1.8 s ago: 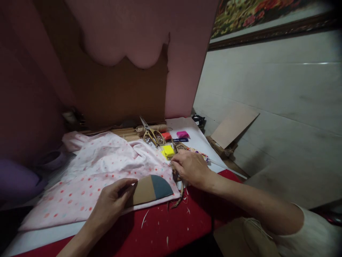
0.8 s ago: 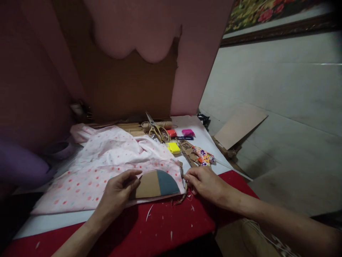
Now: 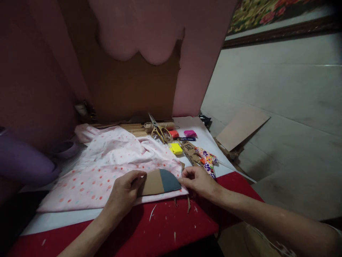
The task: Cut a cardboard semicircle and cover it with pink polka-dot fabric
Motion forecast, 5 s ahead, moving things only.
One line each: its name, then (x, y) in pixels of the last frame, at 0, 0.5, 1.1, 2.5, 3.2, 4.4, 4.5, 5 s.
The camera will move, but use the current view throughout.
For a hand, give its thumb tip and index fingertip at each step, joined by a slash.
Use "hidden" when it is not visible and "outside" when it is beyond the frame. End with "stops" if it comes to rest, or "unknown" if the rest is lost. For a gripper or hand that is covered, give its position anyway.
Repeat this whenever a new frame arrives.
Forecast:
left hand: (143, 177)/(146, 177) (143, 177)/(149, 176) (151, 186)/(152, 174) (151, 192)/(149, 174) (150, 192)/(149, 174) (136, 178)/(140, 174) (134, 179)/(140, 176) (152, 197)/(163, 189)
right hand: (179, 180)/(184, 183) (180, 179)/(185, 180) (178, 176)/(184, 180) (176, 173)/(177, 184) (177, 173)/(177, 184) (172, 184)/(175, 183) stops

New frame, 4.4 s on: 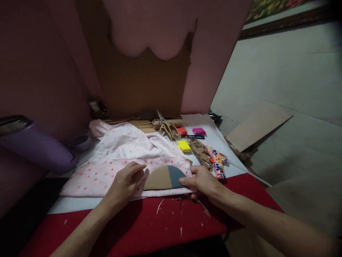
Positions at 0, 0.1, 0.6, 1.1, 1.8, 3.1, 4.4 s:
left hand: (144, 172)/(148, 168) (143, 173)/(148, 170) (160, 191)/(170, 184) (167, 185)/(168, 192) (170, 187)/(186, 187) (167, 178)/(173, 168) unknown

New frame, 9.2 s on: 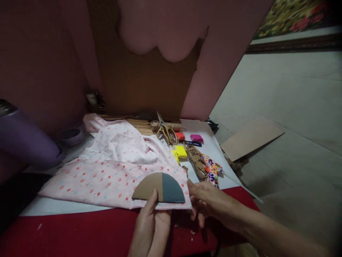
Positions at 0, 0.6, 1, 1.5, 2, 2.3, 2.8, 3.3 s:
pink polka-dot fabric: (116, 165) (116, 165) (115, 165) (119, 166) (117, 166) (117, 166) (120, 170) (120, 171)
left hand: (160, 187)/(163, 175) (161, 185)/(166, 175) (162, 187)/(166, 176) (156, 185)/(163, 177) (160, 188)/(162, 177) (160, 188)/(159, 179) (158, 188)/(159, 180) (159, 187)/(159, 185)
right hand: (186, 182)/(187, 203) (178, 209)/(181, 196) (173, 190)/(176, 192) (175, 189)/(179, 189) (179, 187)/(185, 190) (186, 176)/(193, 181) (186, 157)/(190, 165) (183, 159)/(188, 166)

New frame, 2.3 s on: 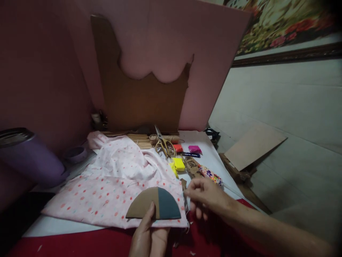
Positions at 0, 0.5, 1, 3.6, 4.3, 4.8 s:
pink polka-dot fabric: (116, 182) (119, 186) (119, 186) (117, 189) (116, 181) (116, 180)
red-handled scissors: hidden hidden hidden (119, 154) (211, 214) (200, 226)
left hand: (158, 203)/(158, 193) (156, 203)/(157, 194) (156, 202)/(157, 200) (154, 203)/(157, 200) (158, 204)/(155, 190) unknown
right hand: (181, 189)/(189, 195) (180, 170)/(185, 178) (177, 172)/(183, 179) (120, 152)/(120, 151) (204, 223)/(208, 219) (193, 233)/(197, 233)

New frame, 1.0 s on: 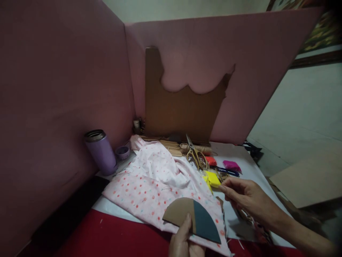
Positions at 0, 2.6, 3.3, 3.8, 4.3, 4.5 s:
brown and teal cardboard semicircle: (191, 218) (192, 219) (189, 212) stops
red-handled scissors: hidden (160, 156) (266, 249) outside outside outside
left hand: (191, 212)/(191, 210) (188, 212)/(192, 211) (194, 214)/(189, 199) unknown
right hand: (218, 187)/(224, 196) (161, 155)/(161, 154) (258, 256)/(262, 254) outside outside outside

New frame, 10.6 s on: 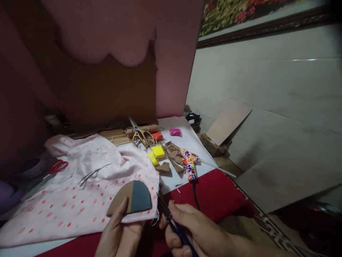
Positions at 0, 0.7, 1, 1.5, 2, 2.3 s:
black thread snips: (174, 224) (170, 212) (168, 208) (170, 212) (176, 219) (174, 216)
left hand: (131, 197)/(132, 184) (129, 201)/(129, 184) (129, 200)/(129, 186) (131, 202)/(130, 186) (127, 202)/(126, 187) (125, 203)/(127, 189)
right hand: (168, 198)/(163, 223) (164, 193)/(166, 212) (164, 194)/(165, 213) (164, 194)/(165, 212) (170, 197)/(166, 215) (169, 195)/(165, 214)

